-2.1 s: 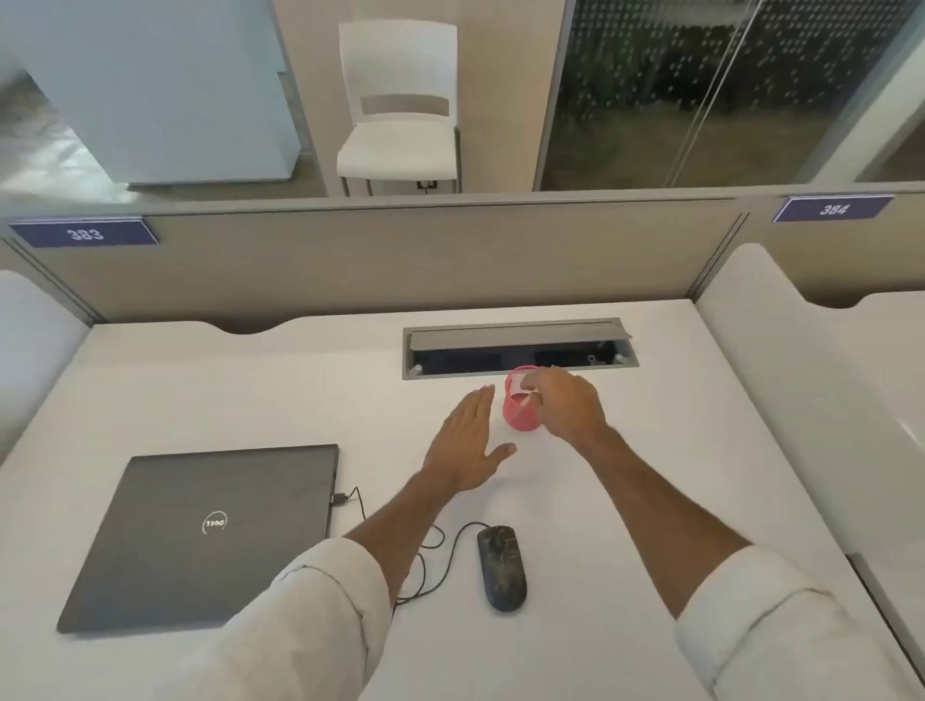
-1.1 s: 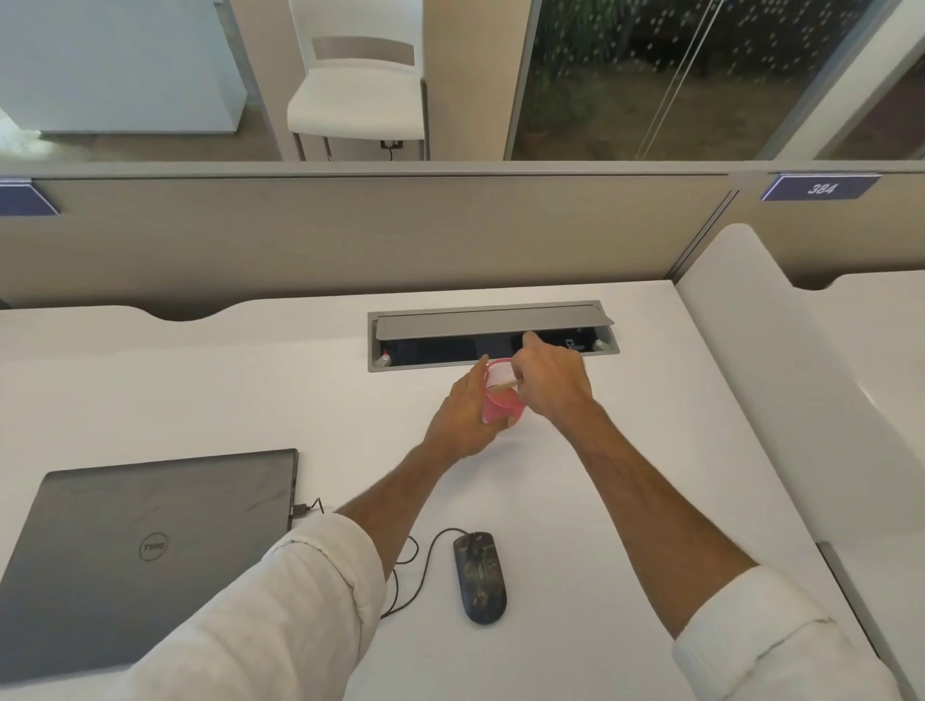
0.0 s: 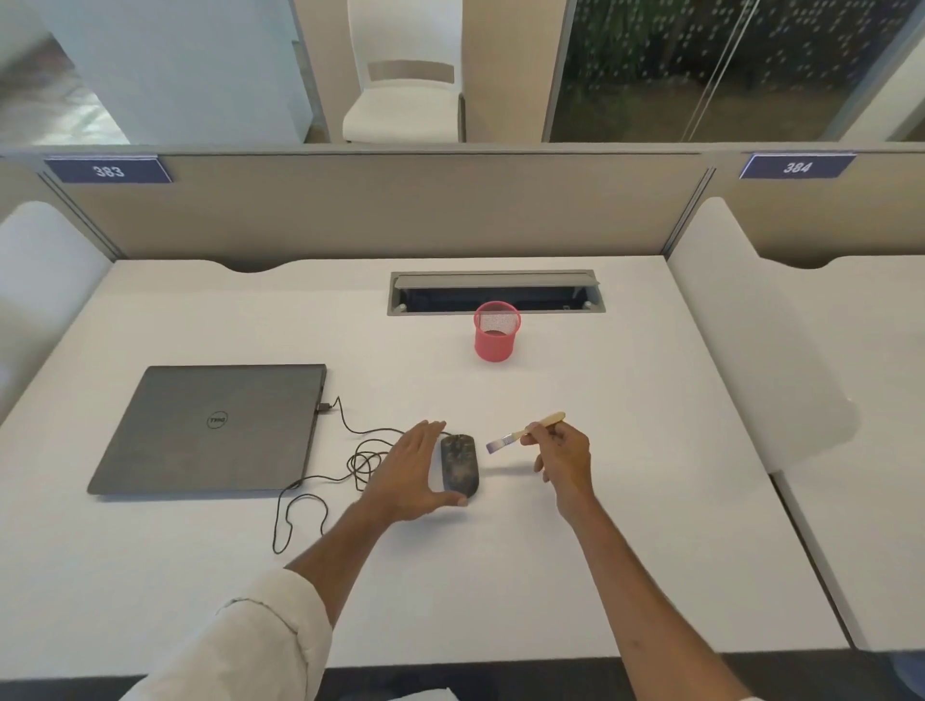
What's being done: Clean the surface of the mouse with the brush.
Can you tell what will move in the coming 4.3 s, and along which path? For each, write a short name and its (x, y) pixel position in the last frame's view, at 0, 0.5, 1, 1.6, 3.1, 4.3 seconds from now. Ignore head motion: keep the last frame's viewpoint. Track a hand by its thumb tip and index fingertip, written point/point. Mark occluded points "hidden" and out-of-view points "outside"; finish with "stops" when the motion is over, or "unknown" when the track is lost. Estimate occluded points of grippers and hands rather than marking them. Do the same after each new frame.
small wooden-handled brush: (526, 432) (524, 445) (515, 453) (499, 460) (527, 584) outside
black wired computer mouse: (460, 464) (460, 464) (459, 465) (459, 465) (474, 580) outside
left hand: (469, 495)/(440, 419) (471, 500)/(443, 420) (470, 503)/(444, 422) (471, 501)/(444, 422) (489, 646)/(463, 530) outside/(467, 693)
right hand: (536, 429)/(532, 438) (534, 443)/(528, 447) (526, 452)/(521, 455) (507, 456)/(500, 458) (540, 578)/(527, 582) outside

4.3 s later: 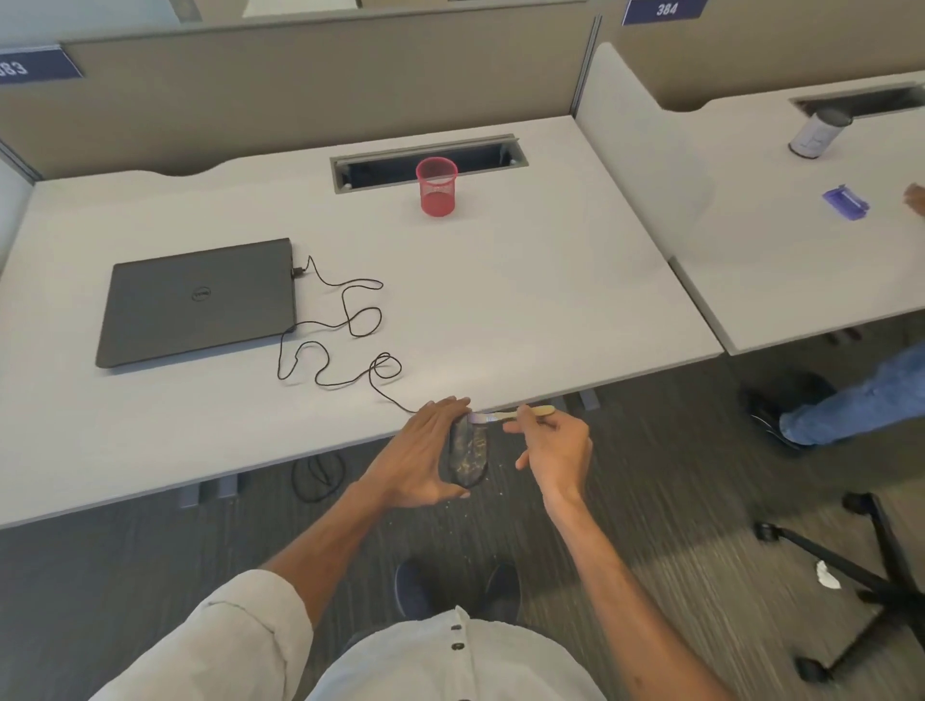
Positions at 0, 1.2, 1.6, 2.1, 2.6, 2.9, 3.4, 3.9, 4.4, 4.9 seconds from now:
small wooden-handled brush: (512, 415) (529, 441) (521, 437) (534, 441) (544, 444) (518, 439) (538, 441) (551, 453) (533, 456) (524, 449)
left hand: (476, 495)/(465, 406) (488, 506)/(473, 416) (487, 505)/(472, 416) (486, 501)/(470, 412) (485, 494)/(470, 408) (488, 490)/(471, 404) (491, 489)/(474, 403) (492, 485)/(470, 399) stops
right hand: (527, 406)/(514, 420) (542, 432)/(536, 441) (536, 430)/(528, 437) (549, 436)/(542, 441) (557, 438)/(548, 447) (531, 431)/(522, 439) (551, 437)/(544, 442) (562, 449)/(553, 456) (545, 450)/(536, 458) (536, 444)/(526, 452)

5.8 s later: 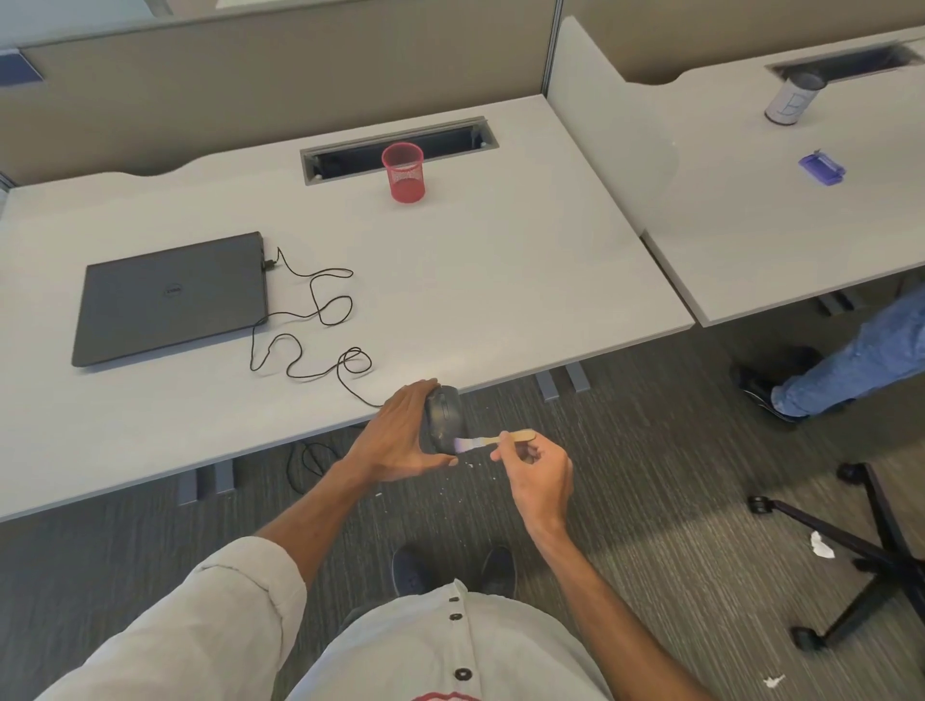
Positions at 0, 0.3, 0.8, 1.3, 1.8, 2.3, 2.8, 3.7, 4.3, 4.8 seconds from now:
small wooden-handled brush: (494, 439) (500, 441) (500, 445) (486, 444) (497, 442) (481, 441) (475, 442) (455, 454) (458, 458) (474, 457)
black wired computer mouse: (445, 419) (444, 420) (446, 423) (448, 420) (449, 418) (453, 419) (464, 402) (462, 403) (470, 410) (486, 418)
left hand: (461, 458)/(435, 381) (461, 460)/(435, 383) (463, 460)/(435, 384) (463, 460)/(439, 384) (467, 459)/(442, 383) (472, 458)/(442, 376) (488, 439)/(448, 364) (483, 444)/(445, 365) (489, 449)/(453, 372) (501, 454)/(471, 378)
right hand: (503, 435)/(498, 442) (510, 438)/(503, 446) (508, 447)/(506, 447) (498, 441)/(492, 447) (510, 439)/(501, 449) (486, 444)/(488, 438) (480, 446)/(490, 429) (461, 452)/(469, 440) (471, 454)/(478, 441) (487, 453)/(493, 441)

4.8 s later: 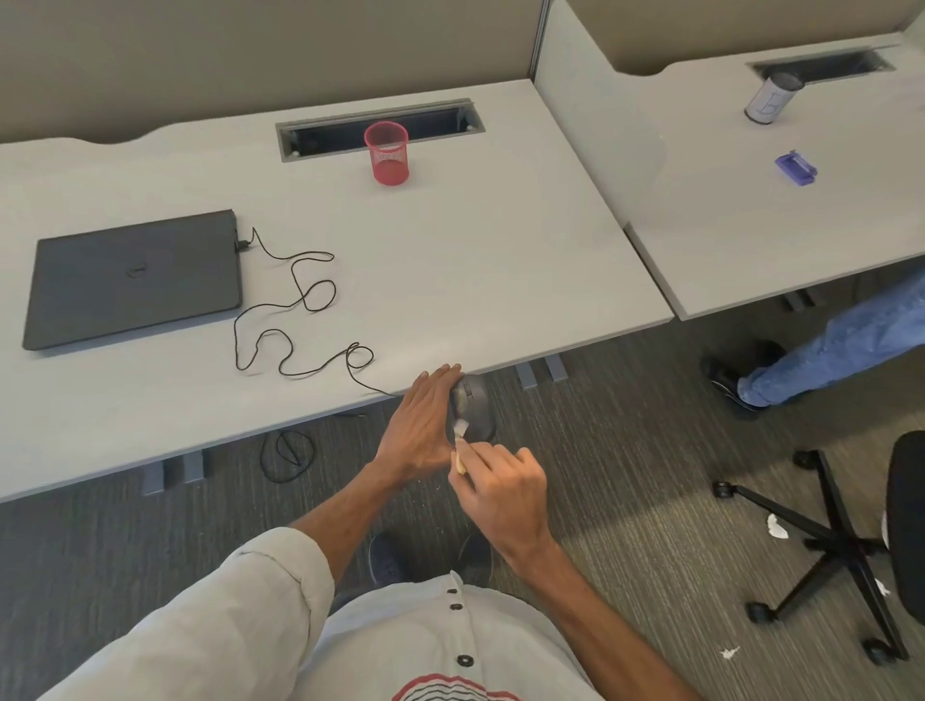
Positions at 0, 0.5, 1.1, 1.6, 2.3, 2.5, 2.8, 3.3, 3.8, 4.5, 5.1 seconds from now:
small wooden-handled brush: (460, 448) (474, 435) (463, 428) (465, 415) (454, 401) (442, 419) (455, 410) (455, 398) (439, 407) (434, 412) (440, 422)
black wired computer mouse: (471, 409) (471, 406) (465, 408) (463, 403) (456, 400) (456, 397) (454, 400) (446, 401) (446, 393) stops
left hand: (486, 445)/(456, 368) (489, 441)/(455, 365) (477, 441)/(450, 368) (478, 436)/(450, 364) (466, 431)/(446, 364) (460, 430)/(447, 364) (467, 433)/(444, 366) (463, 439)/(438, 367) (454, 428)/(438, 366) stops
right hand: (473, 444)/(478, 432) (477, 440)/(485, 423) (465, 437)/(471, 419) (466, 422)/(474, 406) (455, 410)/(462, 396) (439, 426)/(447, 412) (457, 412)/(459, 402) (456, 402)/(458, 391) (441, 407)/(444, 397) (437, 412)/(433, 399) (440, 419)/(442, 420)

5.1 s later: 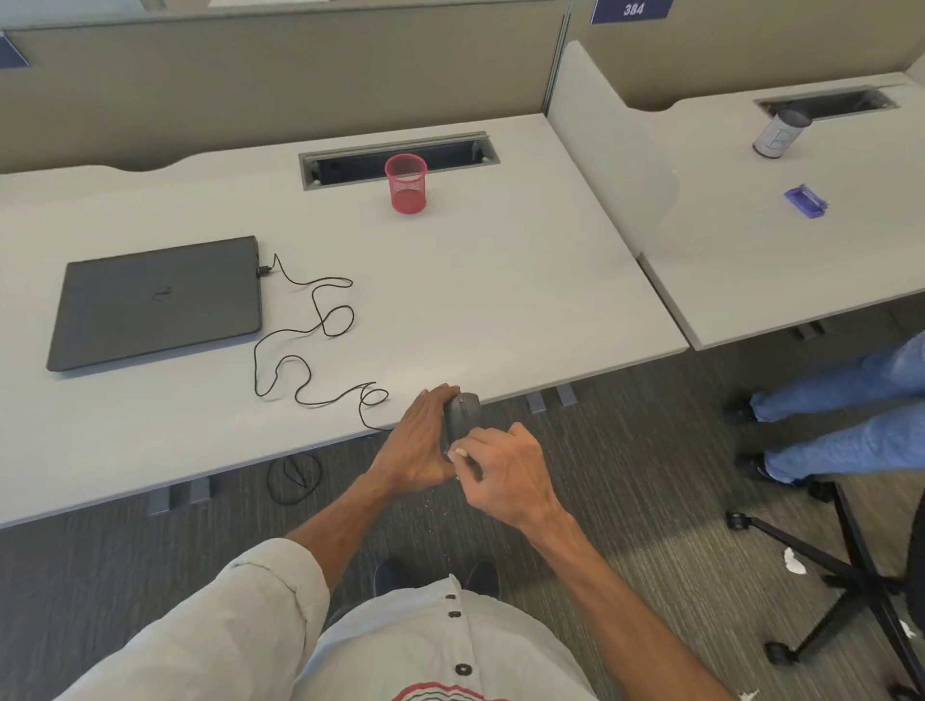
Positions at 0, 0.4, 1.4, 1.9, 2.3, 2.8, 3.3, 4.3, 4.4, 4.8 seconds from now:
small wooden-handled brush: (458, 452) (460, 418) (469, 445) (485, 413) (507, 413) (520, 421) (519, 421) (492, 414) (499, 417) (497, 387)
left hand: (475, 460)/(455, 394) (471, 464)/(455, 388) (477, 449)/(449, 379) stops
right hand: (458, 449)/(460, 449) (469, 431)/(465, 415) (477, 442)/(471, 443) (500, 405)/(492, 420) (522, 405)/(514, 415) (530, 411)/(520, 427) (527, 413)/(518, 424) (504, 404)/(496, 415) (511, 408)/(504, 421) (509, 379)/(502, 392)

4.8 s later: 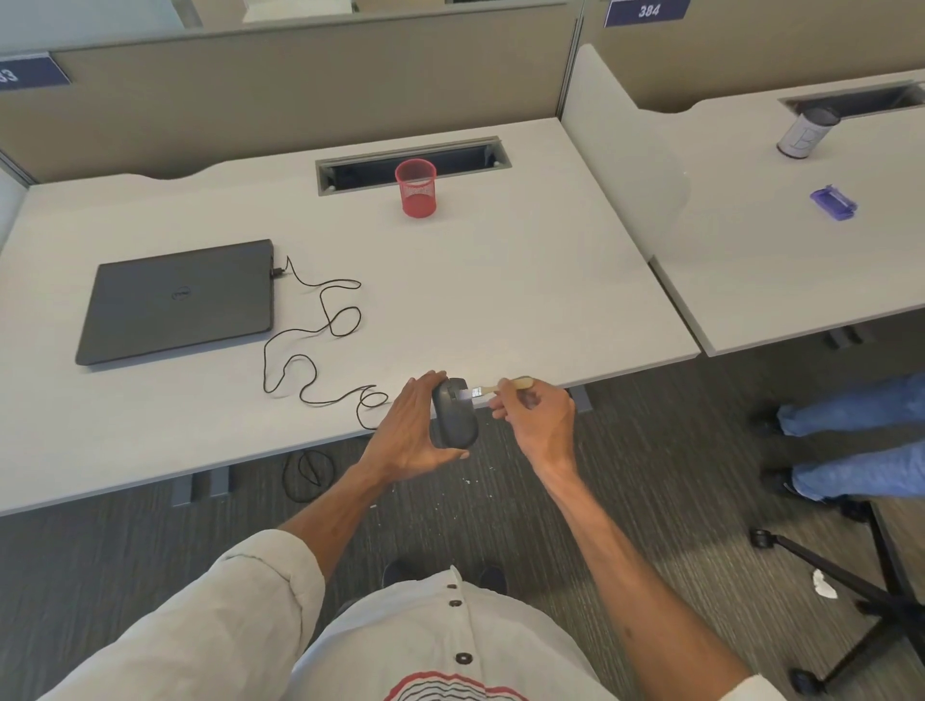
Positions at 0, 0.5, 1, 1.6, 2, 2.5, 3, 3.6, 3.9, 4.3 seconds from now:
small wooden-handled brush: (493, 389) (492, 398) (486, 393) (474, 407) (466, 408) (469, 407) (471, 419) (488, 402) (468, 420) (477, 384)
right hand: (504, 380)/(498, 393) (498, 387)/(493, 403) (494, 385)/(488, 399) (476, 395)/(472, 413) (469, 401)/(474, 422) (473, 398)/(473, 420) (476, 406)/(473, 425) (494, 397)/(491, 402) (474, 412)/(470, 424) (487, 380)/(482, 382)

